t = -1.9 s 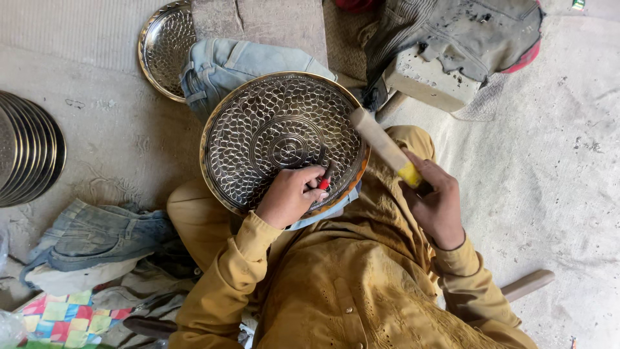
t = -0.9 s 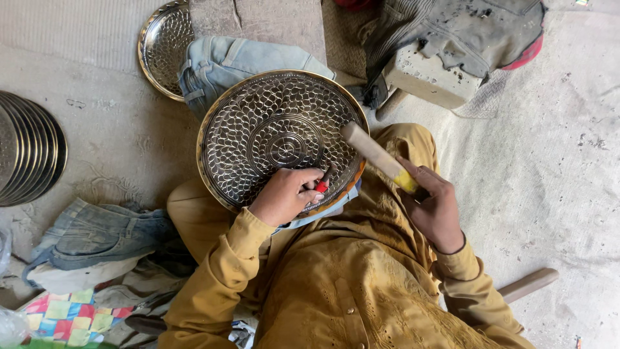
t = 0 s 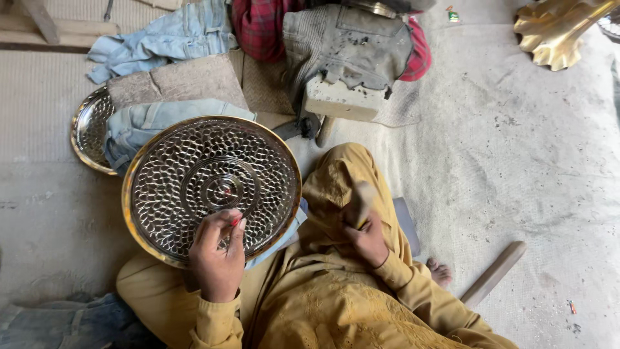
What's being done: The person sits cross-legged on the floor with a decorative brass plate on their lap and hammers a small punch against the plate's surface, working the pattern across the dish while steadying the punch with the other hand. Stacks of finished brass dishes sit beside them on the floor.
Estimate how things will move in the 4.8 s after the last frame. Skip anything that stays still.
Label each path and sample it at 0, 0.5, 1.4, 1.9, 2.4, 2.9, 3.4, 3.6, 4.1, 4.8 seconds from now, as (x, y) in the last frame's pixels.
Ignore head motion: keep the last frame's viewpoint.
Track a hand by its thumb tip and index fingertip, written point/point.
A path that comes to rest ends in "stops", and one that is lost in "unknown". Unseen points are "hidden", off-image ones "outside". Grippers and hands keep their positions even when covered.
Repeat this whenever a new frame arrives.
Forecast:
small metal punch with red band: (235, 223) (235, 239) (228, 230) (262, 210) (264, 207) (265, 208) (265, 209) (265, 209) (267, 212) (266, 215)
wooden mallet stick with yellow tape: (360, 206) (342, 209) (314, 159) (326, 175) (299, 180) (308, 155) (304, 184) (304, 184) (310, 171) (319, 156)
left hand: (241, 223)/(235, 215) (240, 233)/(233, 236) (244, 236)/(230, 225) (269, 219)/(263, 195) (268, 217)/(263, 195) (269, 219)/(264, 194) (268, 221)/(265, 196) (269, 221)/(266, 200) (269, 222)/(266, 198) (267, 225)/(269, 207)
right hand: (338, 225)/(336, 209) (338, 236)/(339, 211) (295, 189)/(302, 186) (325, 203)/(327, 187) (335, 188)/(325, 175) (336, 180)/(336, 171) (343, 196)/(329, 179) (345, 192)/(332, 178) (343, 189)/(336, 174) (344, 189)/(340, 173)

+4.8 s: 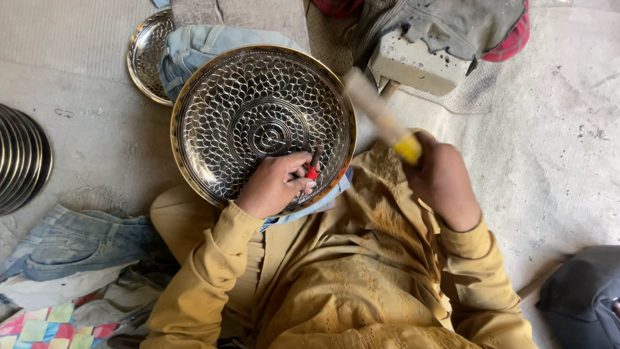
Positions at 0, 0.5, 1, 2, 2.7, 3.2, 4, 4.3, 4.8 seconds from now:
small metal punch with red band: (312, 172) (312, 175) (309, 176) (305, 179) (302, 182) (262, 169) (316, 160) (318, 158) (322, 160)
wooden mallet stick with yellow tape: (385, 118) (365, 160) (372, 147) (360, 166) (372, 152) (374, 91) (369, 120) (363, 131) (371, 118)
left hand: (310, 182)/(316, 164) (306, 184)/(315, 165) (305, 185)/(311, 163) (302, 189)/(309, 173) (301, 194)/(308, 173) (272, 174)/(262, 161) (323, 172)/(319, 146) stops
right hand: (404, 161)/(403, 143) (399, 181)/(391, 158) (397, 172)/(394, 152) (386, 195)/(383, 172) (387, 180)/(394, 160) (345, 142)/(352, 128) (376, 164)/(374, 139) (409, 141)/(390, 105) (413, 141)/(395, 106)

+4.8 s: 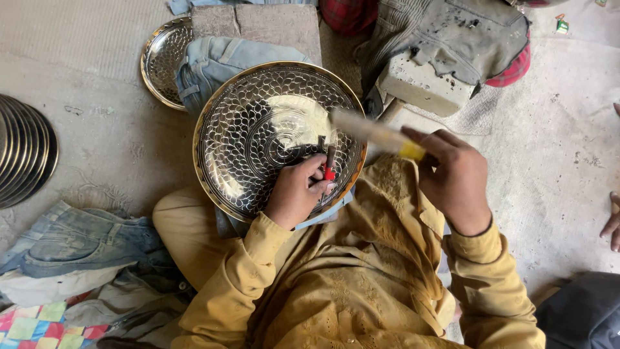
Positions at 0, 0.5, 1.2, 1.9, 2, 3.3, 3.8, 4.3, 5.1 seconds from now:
large patterned brass plate: (280, 142) (280, 142) (280, 142) (280, 142) (280, 142) (280, 142) (280, 142) (280, 142) (275, 126)
small metal punch with red band: (329, 173) (330, 174) (329, 178) (327, 181) (327, 181) (324, 188) (323, 190) (320, 192) (287, 179)
wooden mallet stick with yellow tape: (381, 136) (390, 120) (374, 156) (397, 132) (373, 161) (392, 149) (385, 154) (369, 175) (382, 112)
left hand: (333, 186)/(331, 160) (333, 187)/(333, 162) (330, 190)/(331, 167) (329, 194)/(331, 171) (329, 194)/(331, 171) (324, 199)/(327, 184) (319, 201)/(325, 184) (317, 207)/(322, 192) (292, 180)/(297, 169)
right hand: (420, 160)/(405, 126) (413, 164)/(403, 132) (410, 169)/(403, 146) (410, 171)/(406, 143) (409, 174)/(402, 147) (409, 177)/(411, 148) (409, 188)/(399, 163) (410, 187)/(401, 169) (361, 151)/(366, 134)

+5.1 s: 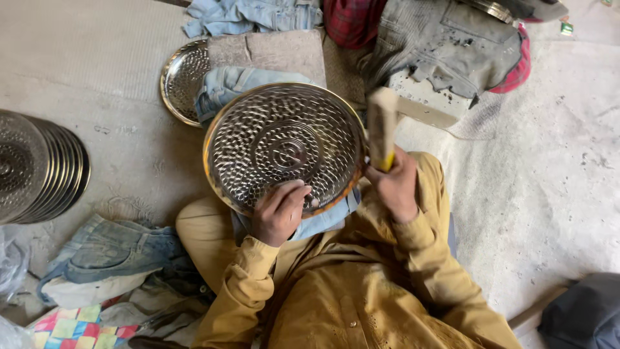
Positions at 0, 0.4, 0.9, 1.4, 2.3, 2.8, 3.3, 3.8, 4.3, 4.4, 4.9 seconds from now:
small metal punch with red band: (296, 194) (278, 188) (301, 186) (322, 176) (323, 177) (324, 178) (325, 179) stops
wooden mallet stick with yellow tape: (382, 131) (379, 128) (415, 195) (390, 162) (366, 142) (362, 149) (356, 161) (373, 137) (352, 166) (371, 140) (351, 166)
left hand: (301, 196)/(305, 187) (290, 191)/(280, 182) (313, 192)/(305, 178) (329, 186)/(326, 164) (328, 187)/(324, 164) (328, 189)/(325, 165) (327, 190)/(326, 166) (326, 192)/(327, 168) (324, 193)/(325, 169) (324, 194)/(325, 170) (323, 191)/(325, 175)
right hand: (363, 166)/(367, 151) (355, 160)/(362, 147) (386, 198)/(393, 193) (377, 185)/(383, 173) (393, 168)/(390, 152) (389, 173)/(386, 159) (386, 174)/(385, 160) (385, 175)/(384, 159) (384, 177)/(381, 163) (380, 173)/(381, 158) (373, 182)/(379, 170)

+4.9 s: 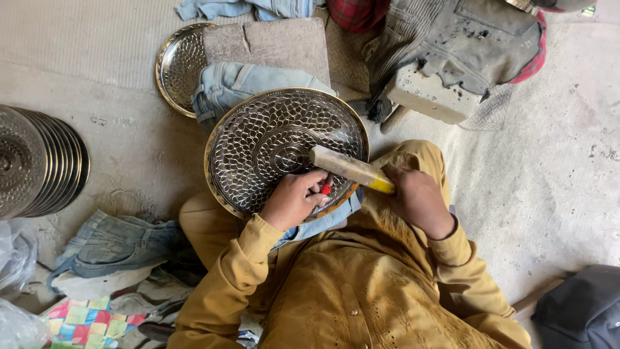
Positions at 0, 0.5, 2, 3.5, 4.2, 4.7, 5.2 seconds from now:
small metal punch with red band: (325, 188) (325, 189) (321, 194) (318, 197) (272, 185) (319, 189) (330, 183)
wooden mallet stick with yellow tape: (355, 170) (361, 164) (370, 164) (377, 176) (373, 155) (385, 125) (391, 152)
left hand: (326, 195)/(328, 178) (325, 198)/(329, 177) (319, 204)/(323, 184) (315, 209)/(321, 189) (283, 191)/(274, 179) (328, 199)/(320, 177) (333, 193)/(331, 167)
right hand: (377, 187)/(383, 174) (376, 185)/(383, 172) (379, 194)/(383, 179) (383, 204)/(386, 188) (359, 186)/(363, 176) (371, 170)/(380, 151) (398, 185)/(403, 151)

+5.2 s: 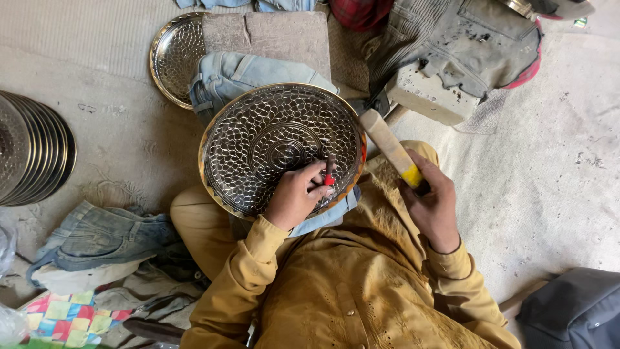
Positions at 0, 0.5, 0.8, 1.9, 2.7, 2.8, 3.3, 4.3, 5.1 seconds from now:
small metal punch with red band: (328, 179) (330, 179) (330, 180) (327, 184) (326, 186) (325, 187) (325, 187) (319, 188) (320, 191)
wooden mallet stick with yellow tape: (392, 149) (398, 145) (376, 165) (372, 169) (382, 159) (388, 157) (375, 171) (391, 187) (362, 185)
left hand: (331, 190)/(330, 163) (334, 192)/(333, 167) (332, 193)/(330, 167) (330, 194)/(330, 171) (327, 197)/(330, 176) (326, 198)/(329, 177) (323, 199)/(328, 178) stops
right hand: (398, 183)/(404, 149) (411, 181)/(404, 159) (409, 183)/(402, 158) (405, 183)/(399, 161) (403, 185)/(399, 159) (405, 183)/(407, 153) (403, 193)/(398, 167) (408, 204)/(406, 180) (380, 209)/(387, 195)

